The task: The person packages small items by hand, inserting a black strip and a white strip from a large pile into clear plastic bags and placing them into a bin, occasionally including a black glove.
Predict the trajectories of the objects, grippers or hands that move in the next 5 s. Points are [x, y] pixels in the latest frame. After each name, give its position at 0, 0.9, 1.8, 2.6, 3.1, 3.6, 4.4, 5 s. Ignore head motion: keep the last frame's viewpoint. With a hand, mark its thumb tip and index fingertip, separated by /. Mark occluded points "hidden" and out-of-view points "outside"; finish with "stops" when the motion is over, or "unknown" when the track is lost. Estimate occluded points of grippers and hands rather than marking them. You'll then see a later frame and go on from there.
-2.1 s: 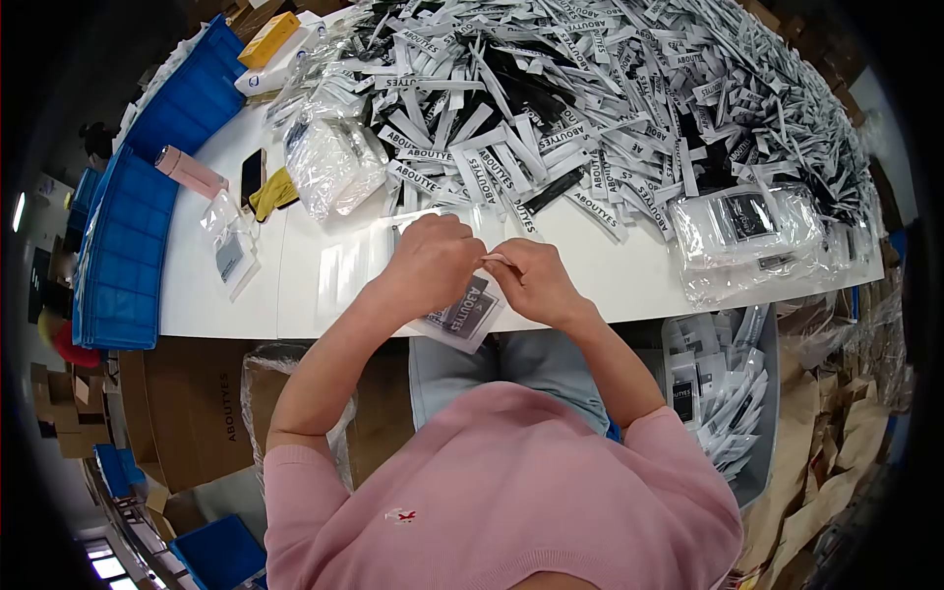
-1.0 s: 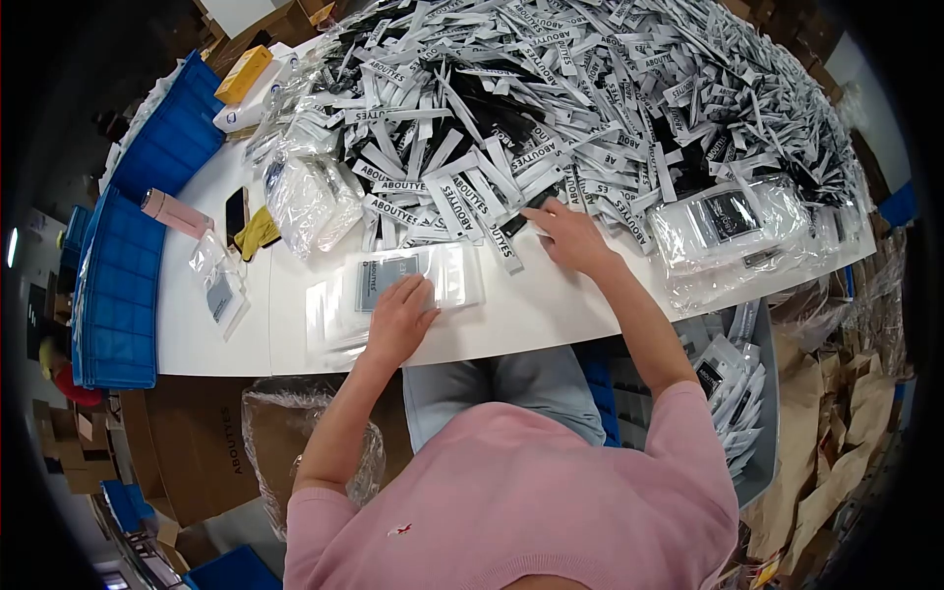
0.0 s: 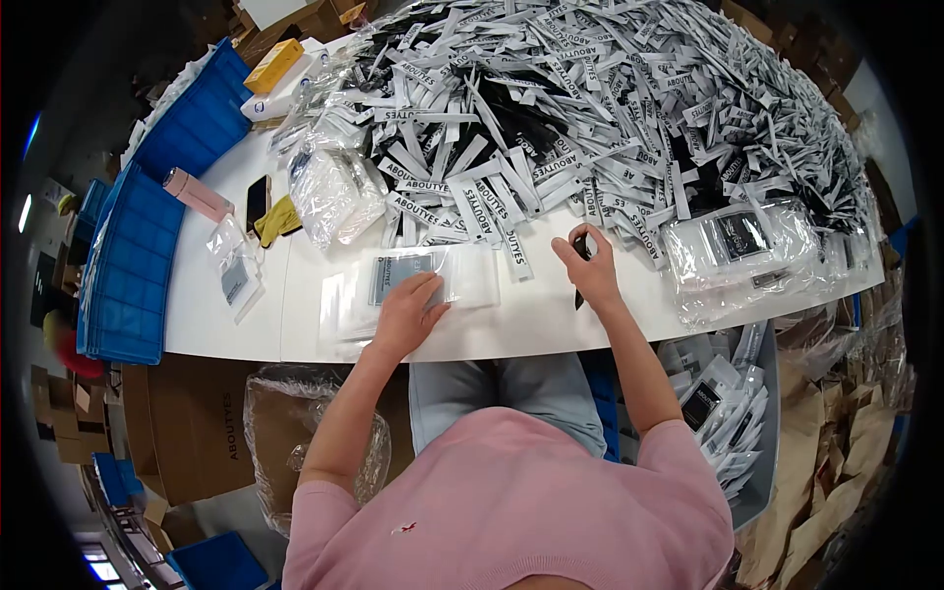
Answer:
clear plastic bag with printed label: [417, 276] [418, 281] [493, 248] [469, 201] [435, 237] [444, 278] [468, 340] [728, 418]
black and white label strip pair: [581, 258] [531, 260] [470, 319] [484, 263] [422, 252] [425, 297] [471, 340] hidden
left hand: [444, 305]/[437, 281] [454, 279]/[467, 250] [468, 282]/[479, 266] [472, 273]/[489, 229] [490, 305]/[509, 258] [442, 259]/[460, 241] [476, 292]/[468, 290] [522, 212]/[498, 201]
right hand: [555, 242]/[568, 248] [516, 254]/[522, 275] [483, 313]/[478, 298] [473, 270]/[470, 279] [483, 286]/[478, 284] [490, 279]/[481, 278] [491, 296]/[495, 293] [774, 396]/[786, 398]

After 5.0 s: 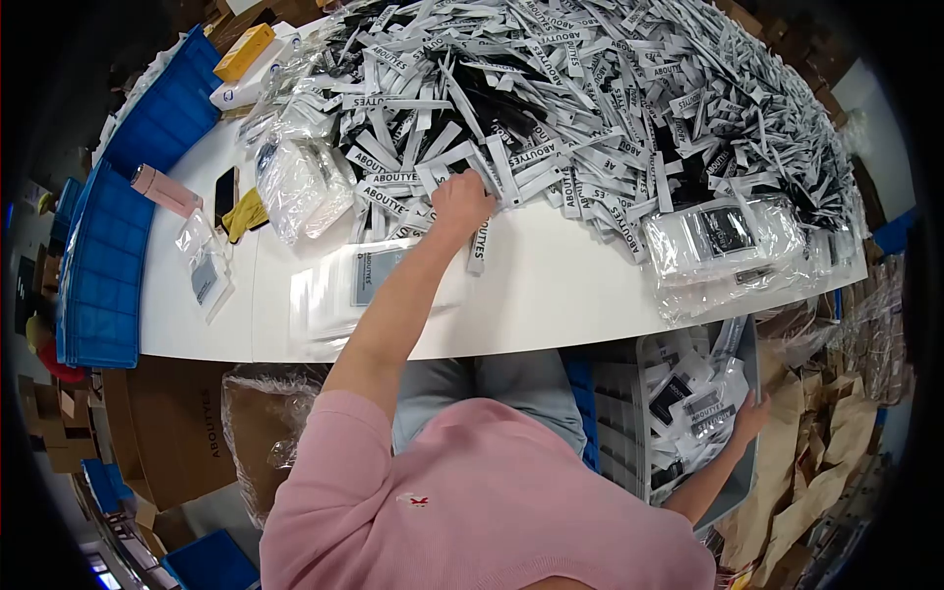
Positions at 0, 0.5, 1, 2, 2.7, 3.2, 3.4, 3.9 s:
yellow and grey cloth: [245, 215] [245, 215] [245, 215] [245, 215] [246, 227] [310, 254] [368, 286] [395, 257]
white label strip: hidden [486, 167] [486, 261] [331, 306] [276, 358] [266, 318] [302, 289] [358, 265]
left hand: [497, 203]/[471, 191] [494, 190]/[476, 198] [479, 292]/[478, 318] [346, 344]/[365, 355] [287, 378]/[302, 374] [279, 344]/[297, 343] [312, 314]/[328, 325] [360, 305]/[370, 334]
right hand: [754, 390]/[767, 392] [633, 285]/[631, 275] [523, 221]/[514, 231] [329, 243]/[332, 253] [234, 206]/[241, 205] [291, 257]/[284, 242] [343, 292]/[325, 290] [372, 261]/[371, 245]

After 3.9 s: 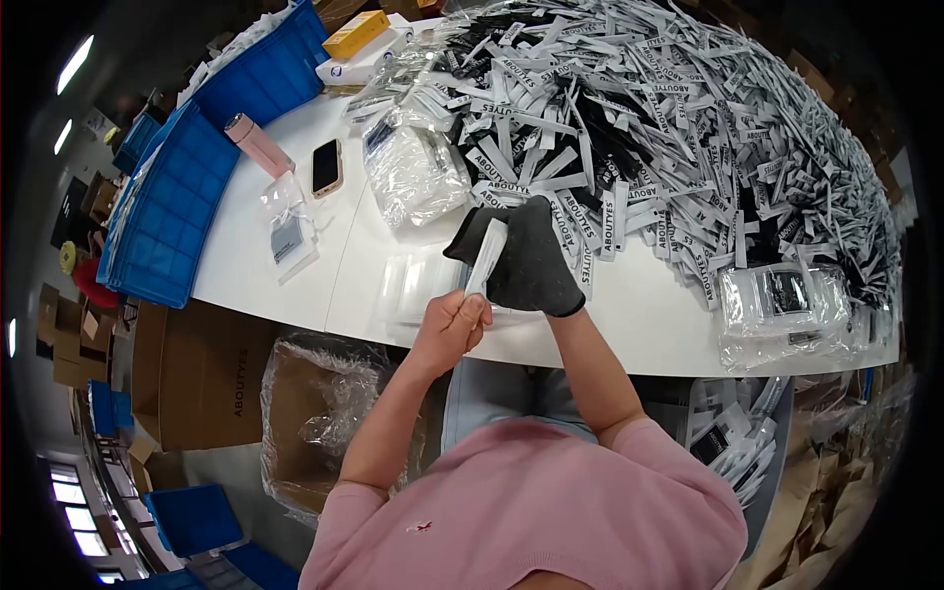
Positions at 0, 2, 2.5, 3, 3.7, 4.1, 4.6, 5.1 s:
yellow and grey cloth: [522, 258] [520, 350] [509, 326] [373, 180] [369, 212] stops
clear plastic bag with printed label: [487, 277] [487, 277] [487, 277] [487, 277] [487, 277] [487, 277] [493, 278] [513, 280]
black and white label strip pair: hidden hidden hidden hidden hidden [602, 147] [648, 214] [648, 308]
white label strip: [485, 258] [417, 255] [455, 277] [417, 358] hidden hidden hidden hidden
left hand: [480, 296]/[480, 326] [381, 216]/[384, 234] [442, 257]/[440, 269] [396, 302]/[394, 317] [523, 316]/[528, 281] [513, 311]/[514, 282] [493, 279]/[493, 262] [531, 290]/[552, 267]
right hand: [499, 257]/[504, 242] [492, 341]/[492, 332] [463, 299]/[461, 287] [388, 164]/[392, 152] [596, 138]/[600, 137] [599, 157]/[605, 151] [630, 196]/[629, 204] [619, 296]/[624, 306]

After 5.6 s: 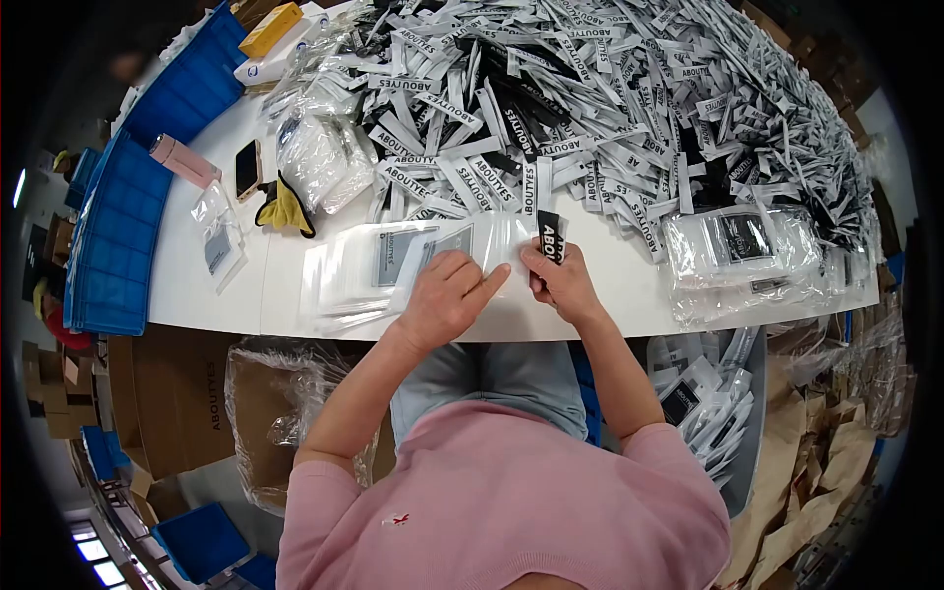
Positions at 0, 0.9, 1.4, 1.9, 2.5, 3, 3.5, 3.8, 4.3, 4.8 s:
clear plastic bag with printed label: [465, 251] [457, 253] [452, 253] [481, 250] [474, 231] [454, 172] [447, 196] [465, 234] [443, 304] [468, 323]
black and white label strip pair: [549, 240] [535, 277] [549, 241] [511, 264] [497, 252] [488, 224] [444, 208] [446, 246] [451, 311] [473, 326]
left hand: [480, 292]/[507, 266] [461, 282]/[486, 256] [465, 285]/[492, 261] [473, 264]/[485, 261] [455, 235]/[476, 197] [471, 241]/[500, 202] [483, 266]/[506, 215] [464, 242]/[492, 180] [477, 252]/[471, 255] [479, 282]/[474, 279]
right hand: [526, 244]/[531, 263] [510, 270]/[527, 277] [524, 247]/[528, 268] [479, 281]/[486, 267] [493, 256]/[504, 235] [480, 235]/[472, 220] [486, 245]/[489, 248] [486, 254]/[481, 251] [489, 259]/[488, 263] [498, 282]/[498, 280]

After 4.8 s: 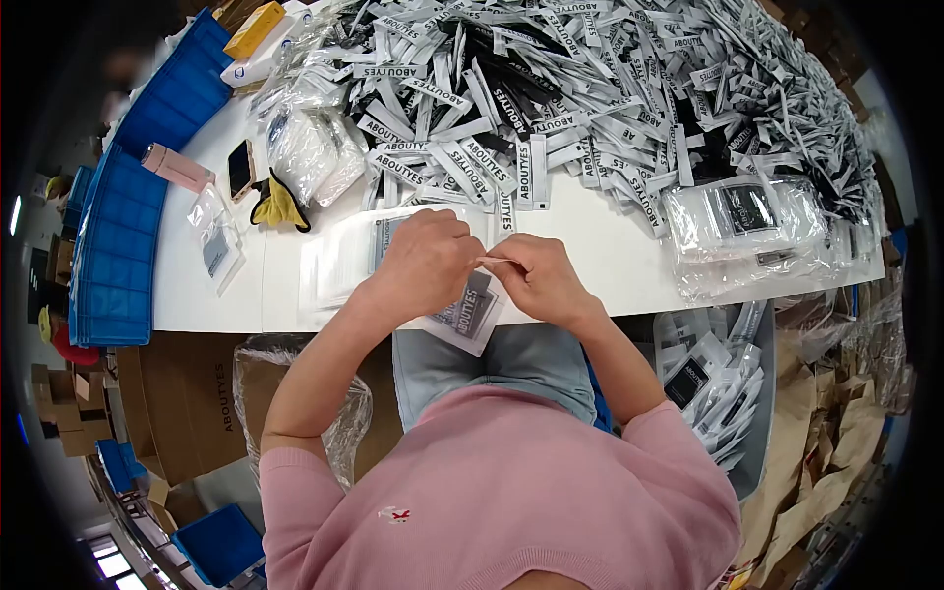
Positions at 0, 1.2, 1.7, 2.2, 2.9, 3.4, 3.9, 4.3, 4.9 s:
clear plastic bag with printed label: [395, 242] [395, 242] [395, 242] [415, 232] [472, 183] [537, 208] [448, 153] [420, 182] [422, 244]
black and white label strip pair: hidden [554, 133] [559, 114] [528, 212] [471, 238] [473, 231] [480, 208] [419, 201] [411, 259]
left hand: [474, 265]/[468, 262] [438, 283]/[435, 245] [427, 272]/[425, 244] [437, 241]/[453, 222] [463, 243]/[465, 232] [454, 222]/[462, 197] [449, 217]/[473, 176] [461, 244]/[475, 191] [418, 224]/[426, 209]
right hand: [493, 264]/[494, 262] [540, 131]/[543, 151] [539, 115]/[544, 121] [506, 217]/[517, 238] [470, 248]/[480, 234] [465, 245]/[468, 224] [470, 221]/[463, 203] [462, 227]/[463, 222] [468, 231]/[457, 229]

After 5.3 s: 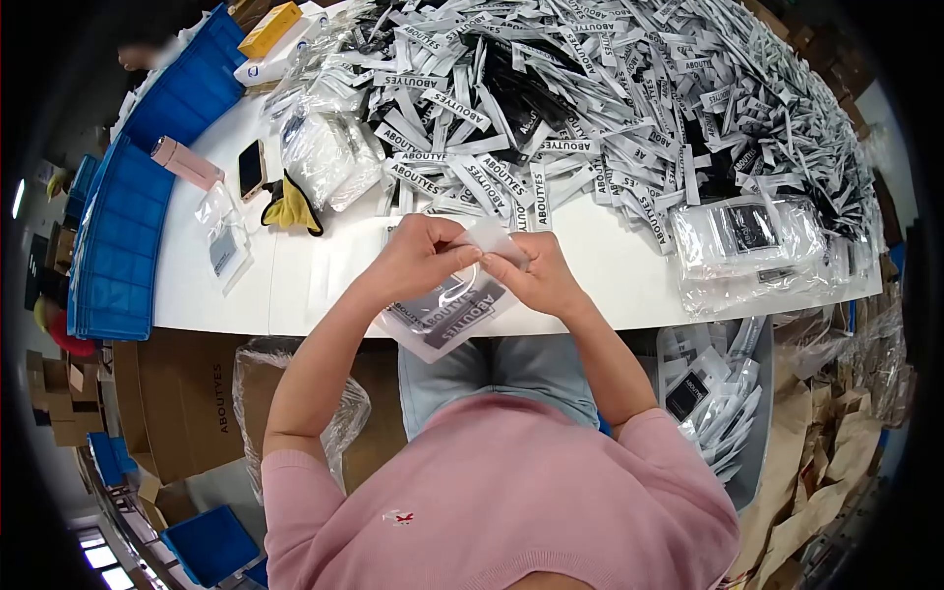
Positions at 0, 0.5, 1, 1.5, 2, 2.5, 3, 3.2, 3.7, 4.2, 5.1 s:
clear plastic bag with printed label: [450, 302] [468, 311] [701, 359] hidden hidden hidden hidden hidden hidden hidden hidden
clear plastic bag with printed label: [401, 250] [401, 250] [401, 250] [401, 250] [401, 250] [408, 241] [432, 244] [467, 246] [469, 215] [459, 207] [427, 187]
black and white label strip pair: hidden hidden hidden hidden [528, 97] [603, 205] [562, 247] [545, 221] [504, 246] [514, 227] [429, 205]
left hand: [472, 253]/[463, 261] [476, 265]/[474, 257] [430, 273]/[422, 256] [451, 290]/[449, 256] [439, 288]/[432, 255] [411, 241]/[413, 232] [461, 264]/[480, 234] [485, 277]/[500, 246] [485, 259]/[495, 245] [456, 234]/[486, 195] [479, 253]/[503, 203]
right hand: [485, 264]/[487, 264] [492, 274]/[492, 271] [709, 307]/[718, 304] [529, 188]/[539, 166] [524, 103]/[535, 93] [574, 186]/[577, 199] [535, 236]/[552, 249] [522, 231]/[526, 254] [489, 260]/[497, 248] [503, 240]/[511, 226] [479, 235]/[480, 240]

